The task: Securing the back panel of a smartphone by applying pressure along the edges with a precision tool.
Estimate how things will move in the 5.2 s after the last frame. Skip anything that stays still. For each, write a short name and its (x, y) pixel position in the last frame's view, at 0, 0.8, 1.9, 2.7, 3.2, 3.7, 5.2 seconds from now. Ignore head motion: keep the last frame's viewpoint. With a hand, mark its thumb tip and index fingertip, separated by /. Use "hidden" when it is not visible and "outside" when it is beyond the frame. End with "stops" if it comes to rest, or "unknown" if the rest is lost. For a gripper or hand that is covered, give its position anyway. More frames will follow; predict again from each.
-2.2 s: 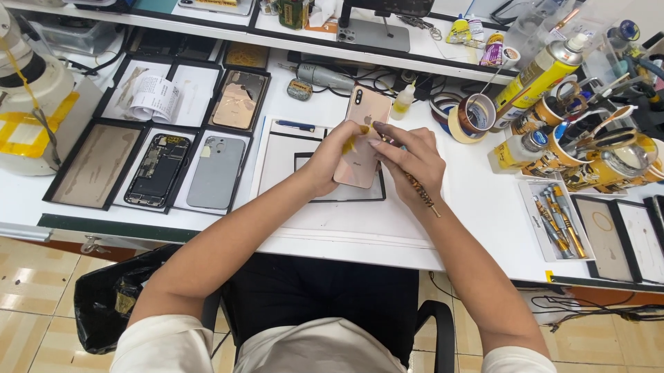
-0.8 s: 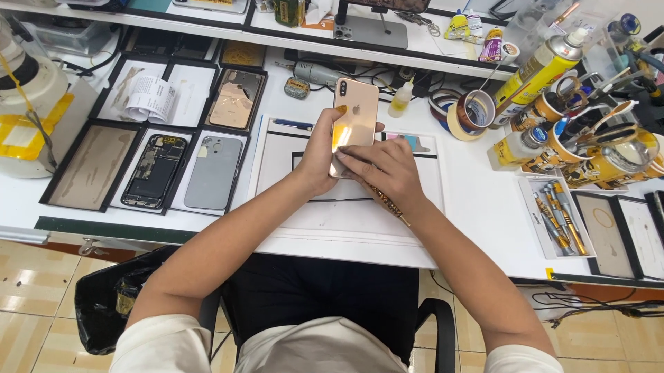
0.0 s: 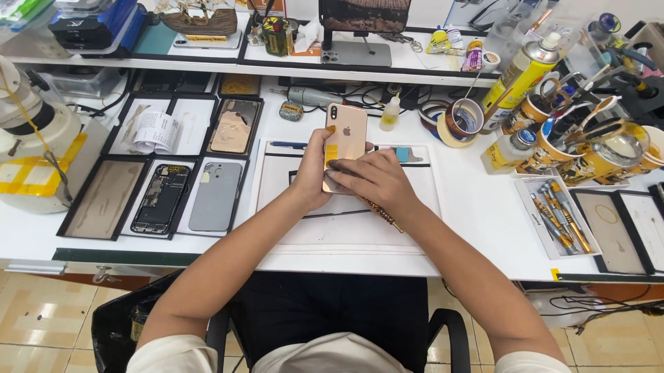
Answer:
left hand: (334, 128)/(361, 134) (339, 129)/(368, 135) (341, 142)/(355, 142) (324, 121)/(360, 125) (320, 120)/(358, 120) (324, 121)/(362, 125) (332, 123)/(367, 129)

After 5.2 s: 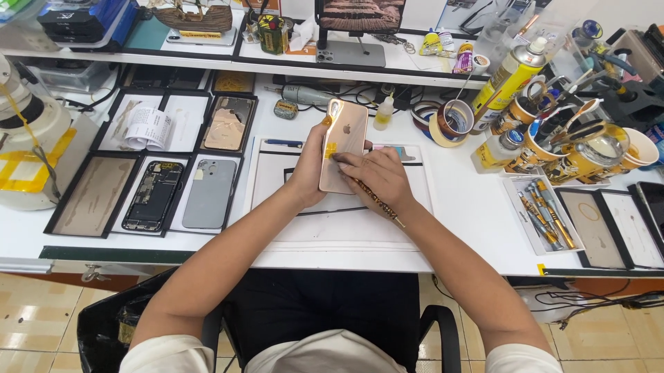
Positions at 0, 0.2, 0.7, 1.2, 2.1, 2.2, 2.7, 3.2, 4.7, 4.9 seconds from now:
gold and black precision screwdriver: (375, 198) (379, 193) (394, 189) (391, 186) (379, 192) (390, 191) (368, 199) (373, 199) (368, 203) (370, 209)
left hand: (330, 120)/(364, 127) (335, 120)/(364, 127) (351, 139)/(356, 141) (349, 137)/(361, 135) (346, 134)/(357, 136) (339, 131)/(353, 137) (316, 121)/(353, 124) (325, 121)/(364, 128) (327, 126)/(367, 133) (329, 125)/(368, 132)
right hand: (343, 170)/(340, 168) (346, 166)/(341, 163) (365, 156)/(362, 151) (353, 163)/(352, 160) (349, 167)/(348, 165) (352, 165)/(351, 162) (336, 174)/(333, 171) (339, 172)/(336, 171) (335, 175)/(336, 172) (336, 177)/(337, 173)

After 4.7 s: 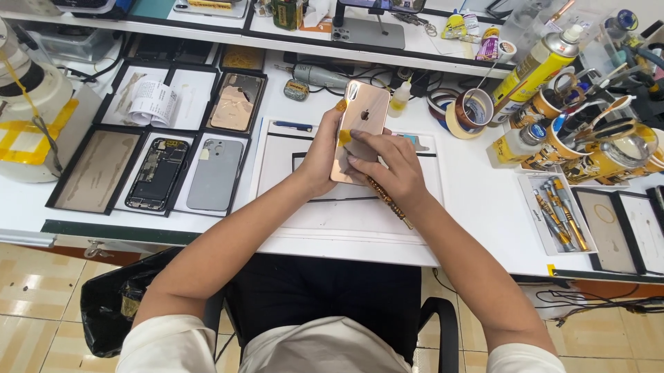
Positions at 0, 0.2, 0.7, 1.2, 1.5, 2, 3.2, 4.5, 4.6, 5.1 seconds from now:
gold iPhone with yellow sticker: (359, 133) (360, 133) (366, 137) (366, 139) (367, 142) (364, 138) (352, 120) (375, 123) (374, 123) (379, 126)
gold and black precision screwdriver: (382, 195) (384, 200) (390, 207) (392, 206) (406, 201) (415, 175) (411, 116) stops
left hand: (344, 110)/(385, 119) (346, 109)/(385, 119) (354, 108)/(388, 122) (357, 115)/(387, 130) (366, 112)/(382, 127) (371, 125)/(378, 121) (366, 138)/(348, 103) (370, 140)/(381, 104) (368, 138)/(378, 100) (371, 140)/(385, 106)
right hand: (349, 163)/(350, 160) (349, 165)/(351, 161) (354, 167)/(353, 166) (358, 168)/(354, 165) (369, 160)/(366, 156) (370, 147)/(372, 143) (371, 135)/(398, 149) (365, 142)/(391, 150) (371, 136)/(397, 148) (372, 141)/(397, 151)

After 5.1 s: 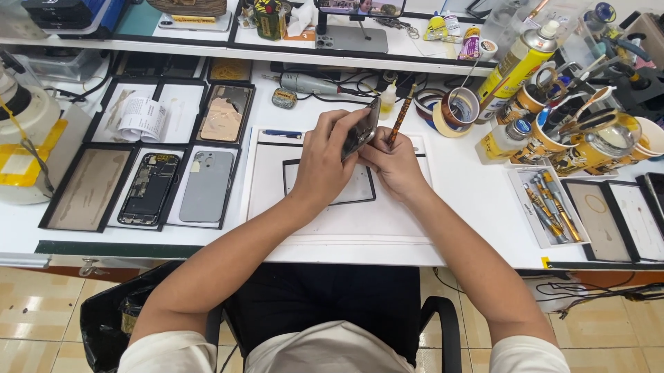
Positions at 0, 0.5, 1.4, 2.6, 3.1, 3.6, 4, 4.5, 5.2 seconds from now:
gold iPhone with yellow sticker: (360, 130) (363, 133) (341, 157) (338, 164) stops
gold and black precision screwdriver: (398, 120) (395, 121) (432, 103) (406, 113) (406, 111) (399, 117) (399, 117) (402, 122) (402, 124)
left hand: (355, 144)/(365, 110) (355, 147)/(368, 113) (356, 161)/(336, 127) (364, 145)/(365, 122) (360, 134)/(363, 128) (353, 127)/(354, 128) (357, 134)/(355, 131) stops
right hand: (358, 144)/(382, 153) (356, 150)/(369, 152) (387, 124)/(413, 134) (370, 139)/(395, 143) (367, 137)/(395, 143) (358, 144)/(389, 149) stops

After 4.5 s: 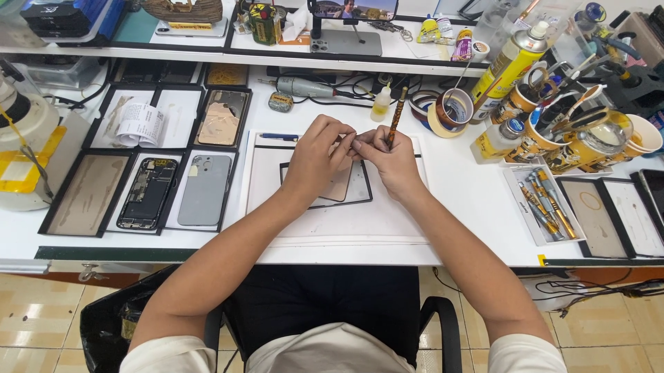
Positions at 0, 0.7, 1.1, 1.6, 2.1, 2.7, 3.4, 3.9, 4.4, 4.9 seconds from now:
gold and black precision screwdriver: (395, 122) (395, 125) (393, 127) (389, 128) (394, 126) (403, 111) (390, 133) (388, 113) (385, 123) (384, 122)
left hand: (351, 136)/(351, 134) (352, 136)/(351, 135) (353, 139)/(352, 136) (355, 139)/(355, 136) (355, 137)/(357, 124) (353, 138)/(357, 133) (290, 220)/(285, 217) (172, 333)/(173, 325) (155, 334)/(151, 344) (151, 331)/(148, 339)
right hand: (353, 141)/(381, 153) (353, 140)/(381, 154) (355, 144)/(380, 157) (357, 146)/(380, 157) (356, 141)/(382, 154) (365, 137)/(389, 146) (362, 158)/(382, 162) (362, 140)/(383, 145) stops

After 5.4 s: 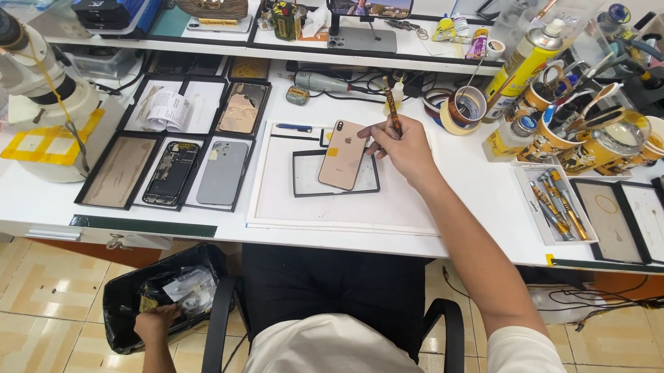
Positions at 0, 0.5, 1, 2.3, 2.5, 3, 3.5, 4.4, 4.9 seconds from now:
gold iPhone with yellow sticker: (343, 154) (343, 154) (343, 154) (334, 127) (336, 128) (334, 125) (319, 111) (330, 125) (330, 127)
gold and black precision screwdriver: (393, 112) (386, 116) (412, 95) (392, 142) (392, 144) (398, 152) (390, 168) (373, 217) (413, 175)
left hand: (175, 306)/(175, 309) (175, 301)/(173, 297) (172, 302)/(172, 312) (344, 128)/(323, 91) (345, 125)/(321, 91) (341, 120)/(319, 88) (325, 103)/(296, 77) (332, 112)/(317, 97) (331, 117)/(321, 103)
right hand: (375, 128)/(398, 136) (372, 131)/(392, 138) (386, 114)/(397, 121) (383, 139)/(383, 130) (387, 137)/(387, 133) (385, 151)/(393, 143) (366, 169)/(379, 158) (345, 197)/(362, 194) (400, 169)/(410, 166)

